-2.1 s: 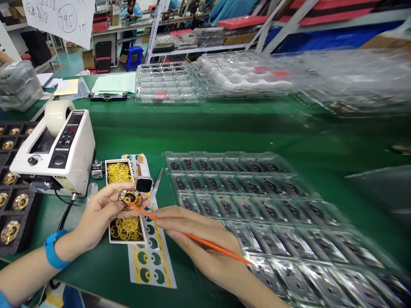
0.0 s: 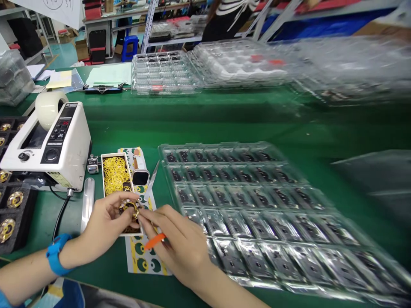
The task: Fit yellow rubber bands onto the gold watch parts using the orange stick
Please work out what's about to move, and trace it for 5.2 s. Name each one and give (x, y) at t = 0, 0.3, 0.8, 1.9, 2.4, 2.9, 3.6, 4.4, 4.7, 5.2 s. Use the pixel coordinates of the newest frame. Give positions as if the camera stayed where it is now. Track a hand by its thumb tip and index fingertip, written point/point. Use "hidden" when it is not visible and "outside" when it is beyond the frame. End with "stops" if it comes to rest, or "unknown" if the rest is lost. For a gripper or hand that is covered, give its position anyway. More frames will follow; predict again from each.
orange stick: (155, 241) (156, 219) (181, 234) (260, 135) (303, 120) (142, 182) (172, 245) (176, 201) (173, 203) (160, 208)
gold watch case: (129, 210) (134, 210) (126, 195) (112, 187) (117, 191) (122, 195) (132, 209) (140, 202) stops
small dark round plate: hidden hidden hidden hidden hidden (125, 192) (134, 225) (139, 203) stops
left hand: (138, 211)/(138, 199) (137, 219)/(144, 197) (129, 201)/(132, 184) (126, 194)/(115, 174) unknown
right hand: (148, 217)/(141, 213) (146, 207)/(141, 209) (147, 216)/(152, 230) (248, 141)/(249, 144) (292, 113)/(305, 109) (119, 199)/(137, 196) (156, 223)/(137, 224) (146, 201)/(148, 210) (146, 202)/(149, 213) (144, 203)/(144, 214)

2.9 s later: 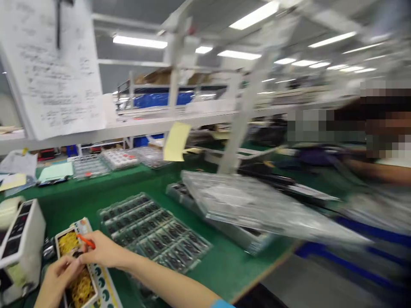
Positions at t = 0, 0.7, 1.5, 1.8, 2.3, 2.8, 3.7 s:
orange stick: (87, 241) (103, 272) (105, 246) (106, 250) (101, 258) (99, 256) (102, 266)
gold watch case: (75, 255) (82, 262) (88, 260) (89, 261) (88, 262) (86, 264) (84, 263)
small dark round plate: (78, 254) (84, 273) (88, 260) (88, 261) (88, 262) (86, 262) hidden
left hand: (79, 258)/(80, 268) (85, 263)/(85, 276) (87, 268)/(91, 248) (89, 266)/(93, 250) (90, 262)/(89, 258) (87, 257)/(86, 261) (88, 261)/(87, 259)
right hand: (74, 263)/(85, 255) (96, 265)/(85, 271) (91, 255)/(94, 263) (92, 258)/(95, 266) (92, 260)/(93, 269) (90, 260)/(91, 263) (89, 262)/(87, 259)

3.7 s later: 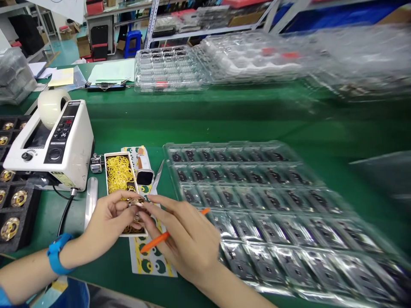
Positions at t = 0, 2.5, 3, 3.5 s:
orange stick: (173, 231) hidden hidden (177, 221)
gold watch case: (138, 206) hidden hidden (130, 210)

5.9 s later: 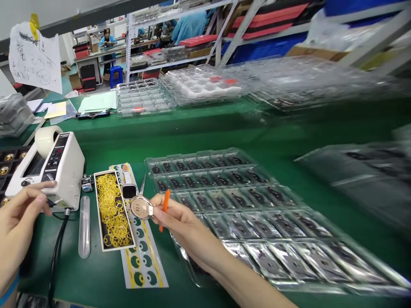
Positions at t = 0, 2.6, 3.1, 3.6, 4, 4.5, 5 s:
orange stick: (165, 208) hidden (178, 209) (165, 233) (158, 255) (165, 249) (168, 251)
gold watch case: (141, 207) hidden (197, 141) stops
gold watch case: (4, 170) (0, 179) outside (114, 206) (118, 210) (124, 216) (119, 219)
left hand: (50, 195)/(53, 211) (4, 171)/(1, 171) outside (115, 207)/(116, 195) (116, 210)/(120, 199) (125, 220)/(128, 205) (126, 220)/(127, 208)

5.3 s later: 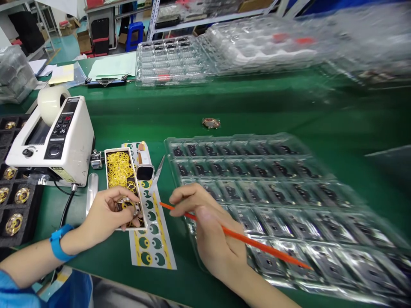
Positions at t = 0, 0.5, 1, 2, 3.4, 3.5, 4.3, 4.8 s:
orange stick: (235, 235) (160, 231) (175, 245) (168, 201) (168, 225) (168, 227) (271, 153) (167, 204)
gold watch case: (128, 208) (135, 207) (136, 199) hidden hidden hidden (125, 192) (134, 202)
left hand: (141, 211)/(138, 201) (138, 216)/(143, 193) (131, 210)/(140, 190) unknown
right hand: (198, 207)/(173, 219) (147, 206)/(144, 208) (147, 212)/(146, 222) (123, 212)/(132, 214) unknown

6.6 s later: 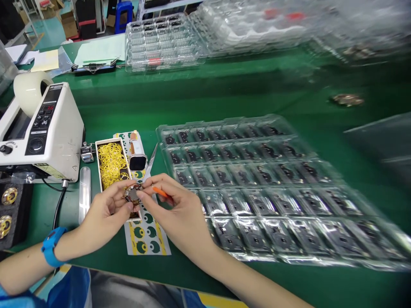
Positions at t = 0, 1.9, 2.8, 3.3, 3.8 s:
orange stick: (162, 193) hidden hidden (187, 268) (222, 212)
gold watch case: (134, 194) (138, 232) (138, 241) (141, 225) (125, 195)
left hand: (141, 204)/(139, 184) (128, 236)/(130, 247) (121, 234)/(125, 234) (131, 219)/(131, 222) (132, 195)/(126, 185)

